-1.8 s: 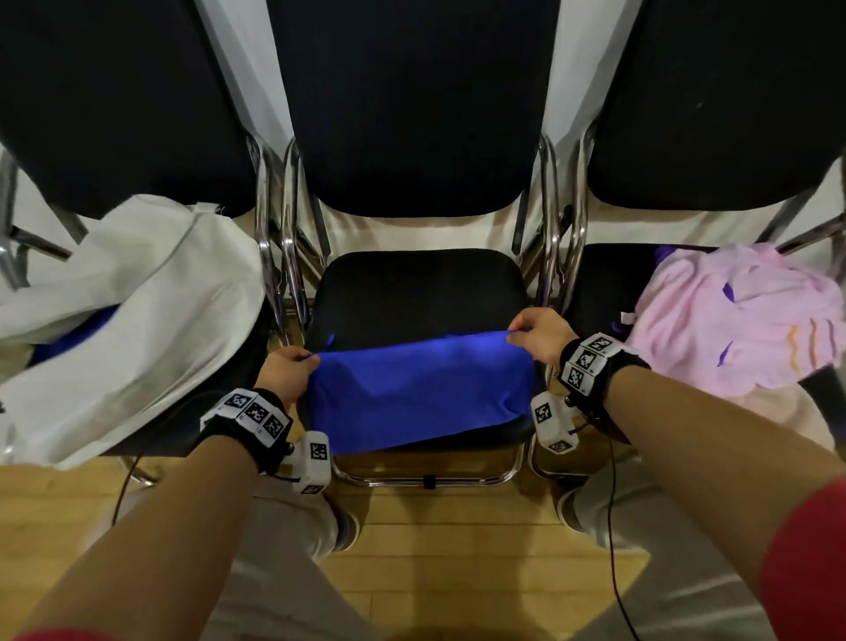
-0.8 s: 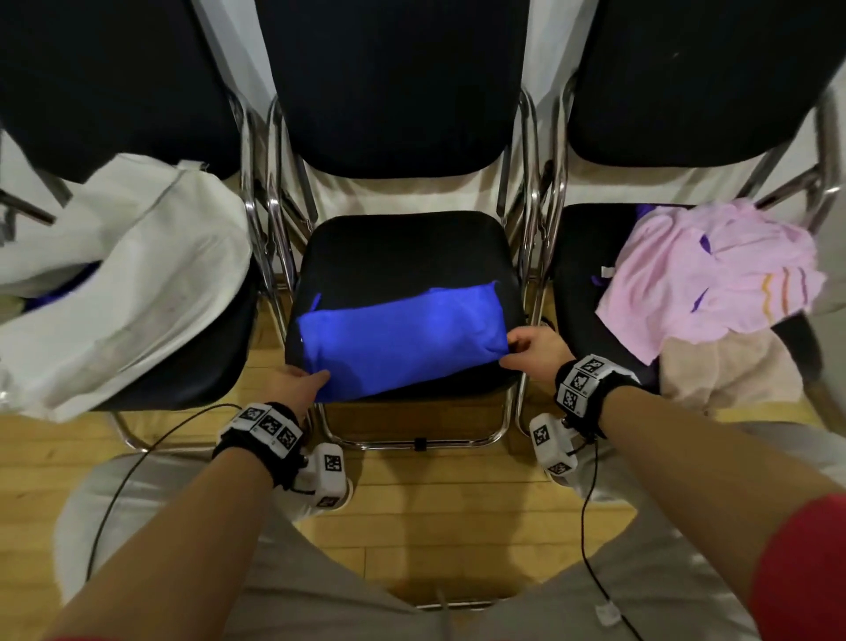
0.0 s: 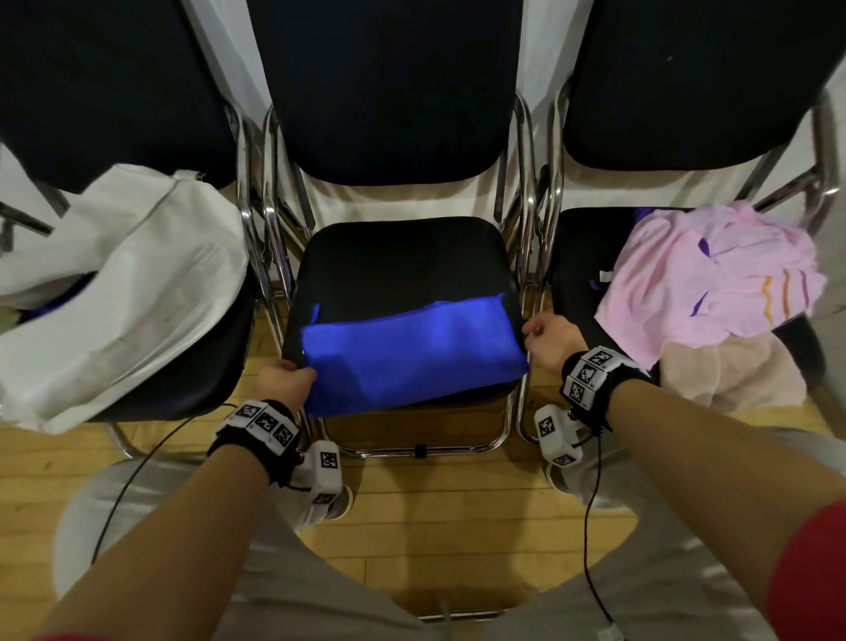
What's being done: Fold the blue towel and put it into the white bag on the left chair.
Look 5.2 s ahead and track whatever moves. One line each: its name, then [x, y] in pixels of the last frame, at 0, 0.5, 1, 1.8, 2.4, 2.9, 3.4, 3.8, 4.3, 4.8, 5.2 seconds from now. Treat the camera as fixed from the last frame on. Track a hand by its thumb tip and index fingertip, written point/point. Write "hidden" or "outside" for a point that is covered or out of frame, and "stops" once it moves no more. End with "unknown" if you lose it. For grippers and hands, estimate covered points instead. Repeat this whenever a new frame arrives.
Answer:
blue towel: [412, 355] [407, 357] [410, 341] [403, 334] [405, 336] [405, 339] [431, 341] [432, 343] [416, 339] [373, 349] [382, 342]
left hand: [309, 378]/[300, 371] [323, 343]/[308, 329] [320, 319]/[311, 315] [368, 321]/[372, 324] [341, 363]/[337, 354] [310, 370]/[295, 360] [334, 371]/[327, 367] [331, 359]/[324, 358] [363, 334]/[365, 326] [347, 341]/[345, 323] [356, 353]/[348, 312]
right hand: [532, 339]/[521, 330] [475, 313]/[472, 288] [494, 292]/[492, 284] [439, 319]/[430, 316] [491, 340]/[485, 336] [495, 331]/[515, 320] [522, 330]/[526, 320] [508, 320]/[527, 317] [465, 298]/[464, 290] [383, 337]/[380, 332] [408, 338]/[400, 330]

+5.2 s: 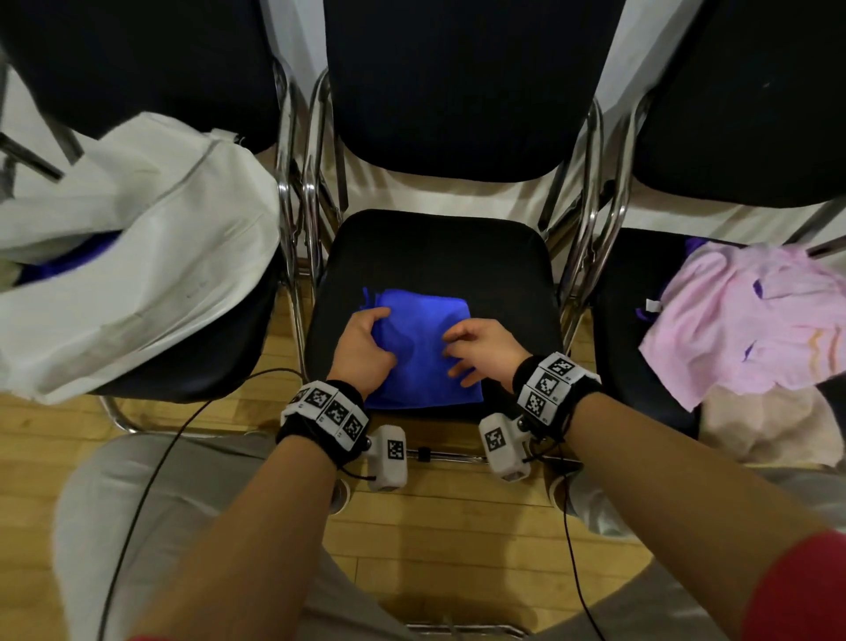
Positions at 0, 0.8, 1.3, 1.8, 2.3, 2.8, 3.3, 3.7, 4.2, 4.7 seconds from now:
blue towel: [419, 349] [407, 353] [407, 345] [415, 343] [423, 349] [429, 352] [429, 348] [426, 348] [428, 356] [458, 316]
left hand: [390, 357]/[385, 311] [357, 367]/[358, 321] [402, 389]/[406, 366] [414, 379]/[410, 368] [402, 389]/[406, 377] [391, 338]/[385, 341] [392, 328]/[385, 332] [390, 327]/[379, 325] [389, 337]/[383, 339] [429, 321]/[420, 297]
right hand: [448, 348]/[441, 339] [445, 382]/[434, 369] [446, 405]/[426, 388] [451, 377]/[444, 368] [465, 372]/[466, 372] [470, 342]/[471, 343] [472, 333]/[476, 337] [468, 334]/[482, 330] [466, 337]/[471, 344] [482, 295]/[483, 267]

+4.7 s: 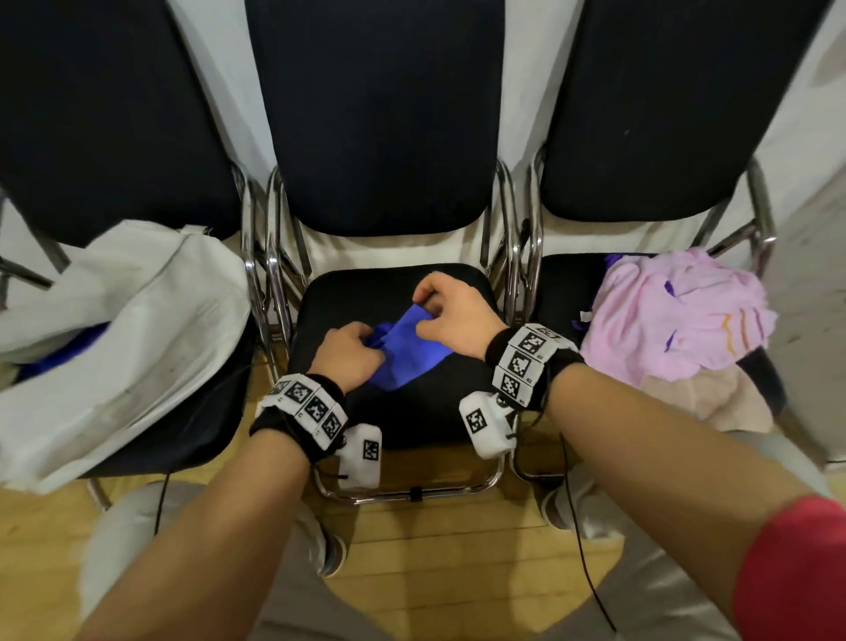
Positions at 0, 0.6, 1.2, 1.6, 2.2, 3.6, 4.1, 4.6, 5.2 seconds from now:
blue towel: [407, 349] [391, 336] [265, 309] [193, 296] [129, 345] [117, 276] [109, 279] [75, 283] hidden
white cloth bag: [130, 350] [130, 350] [130, 350] [130, 350] [204, 343] [211, 332] [216, 333] [194, 339] [149, 324]
left hand: [385, 357]/[377, 338] [395, 340]/[399, 293] [266, 286]/[275, 278] [140, 282]/[147, 283] outside outside outside outside [219, 253]/[219, 237]
right hand: [421, 327]/[418, 305] [395, 290]/[375, 263] [269, 288]/[273, 233] [195, 297]/[176, 263] [125, 338]/[98, 329] [118, 263]/[133, 244] [111, 267]/[127, 261] [82, 275]/[88, 265] [298, 246]/[291, 230]

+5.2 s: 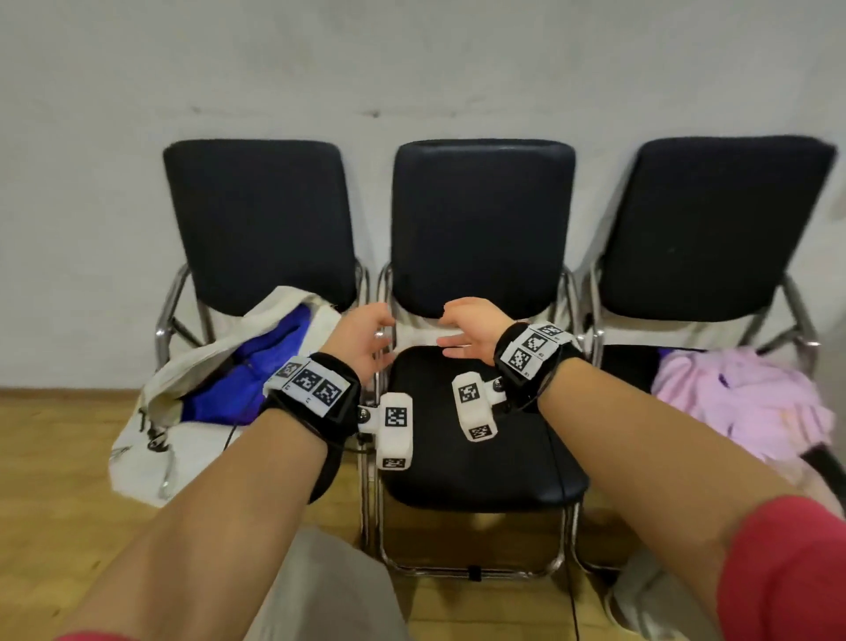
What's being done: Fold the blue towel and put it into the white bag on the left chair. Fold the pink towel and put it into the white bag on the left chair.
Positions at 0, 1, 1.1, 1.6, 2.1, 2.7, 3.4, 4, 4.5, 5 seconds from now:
plain pink towel: [693, 390] [693, 390] [693, 390] [690, 407] [703, 386] [708, 292] [593, 346] [531, 376] [499, 365] [481, 363]
left hand: [396, 324]/[399, 314] [728, 402]/[733, 396] [727, 410]/[732, 404] [673, 401]/[673, 398] [716, 387]/[705, 362] [751, 273]/[743, 276] [650, 275]/[655, 287] [550, 318]/[537, 313] [482, 278]/[488, 284] [427, 292]/[444, 292]
right hand: [441, 323]/[438, 312] [816, 425]/[819, 425] [799, 430]/[803, 430] [725, 431]/[720, 435] [748, 364]/[735, 348] [798, 304]/[793, 278] [655, 280]/[641, 276] [519, 298]/[528, 310] [523, 316]/[526, 319] [566, 341]/[570, 342]

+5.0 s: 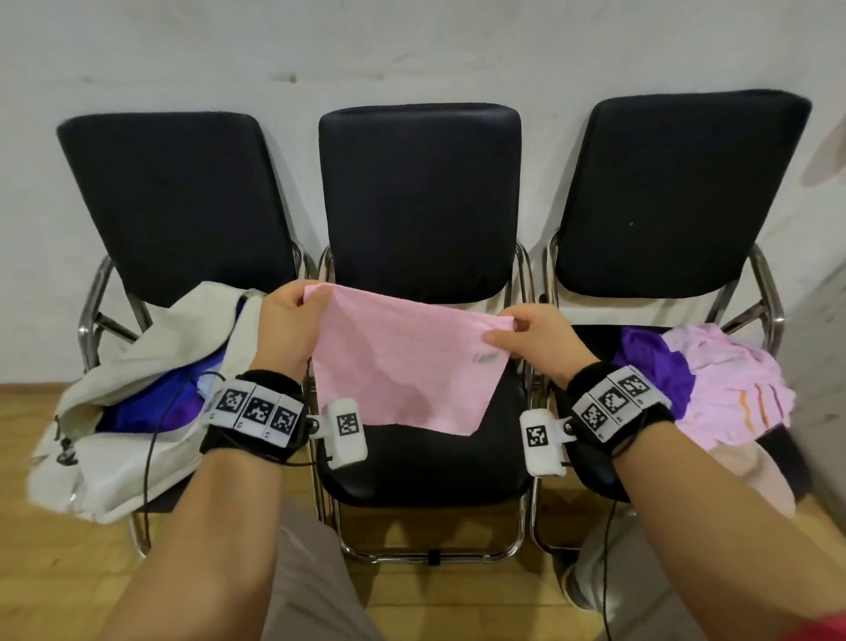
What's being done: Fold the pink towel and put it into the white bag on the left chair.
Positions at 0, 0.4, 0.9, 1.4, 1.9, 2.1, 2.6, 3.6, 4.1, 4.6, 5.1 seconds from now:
plain pink towel: [407, 359] [417, 371] [420, 359] [419, 334] [439, 453] [439, 452] [439, 441] [438, 442] [436, 437] [433, 441] [437, 443]
left hand: [323, 289]/[341, 289] [326, 315]/[330, 311] [336, 317]/[343, 320] [339, 321]/[347, 324] [363, 455]/[370, 459] [365, 453]/[370, 458] [371, 420]/[373, 426] [367, 417]/[359, 415] [414, 457]/[424, 454] [372, 461]/[369, 452] [379, 467]/[375, 471]
right hand: [486, 336]/[490, 337] [507, 316]/[499, 318] [496, 307]/[489, 312] [504, 316]/[495, 319] [519, 437]/[514, 437] [517, 435]/[512, 435] [498, 404]/[496, 413] [495, 401]/[503, 402] [452, 454]/[445, 456] [502, 441]/[501, 445] [497, 433]/[508, 444]

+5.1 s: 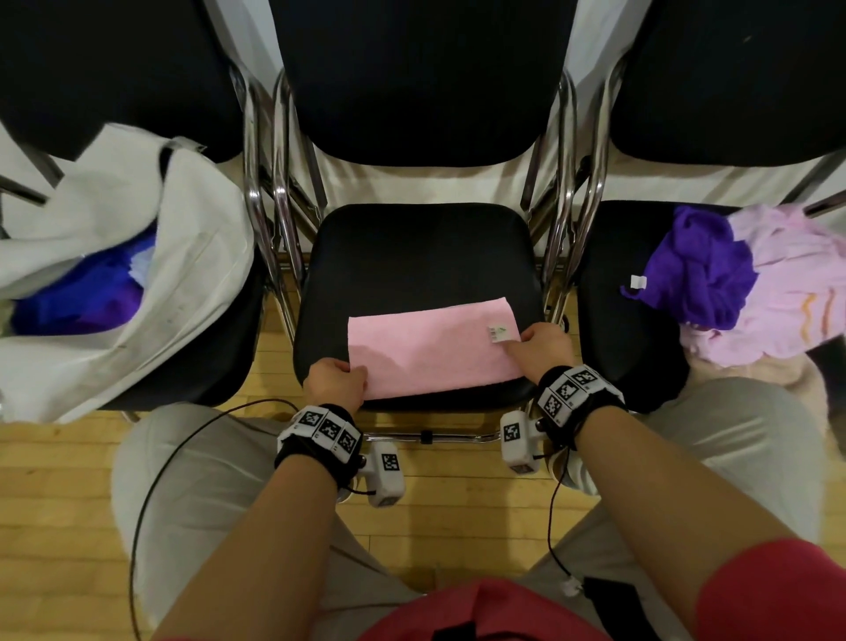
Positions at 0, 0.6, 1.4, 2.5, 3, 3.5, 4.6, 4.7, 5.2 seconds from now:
plain pink towel: [434, 349] [441, 347] [407, 354] [401, 353] [401, 346] [413, 348] stops
left hand: [365, 371]/[361, 374] [380, 350]/[384, 349] [389, 360]/[386, 328] [361, 363]/[372, 342] [407, 394]/[403, 366] [403, 363]/[405, 373] [378, 334]/[374, 330] [377, 333]/[375, 329] [377, 353]/[374, 335]
right hand: [505, 338]/[517, 350] [508, 328]/[512, 328] [427, 343]/[423, 335] [428, 365]/[418, 355] [428, 383]/[415, 380] [440, 386]/[434, 367] [441, 325]/[451, 324] [441, 324]/[450, 325] [423, 318]/[428, 311]

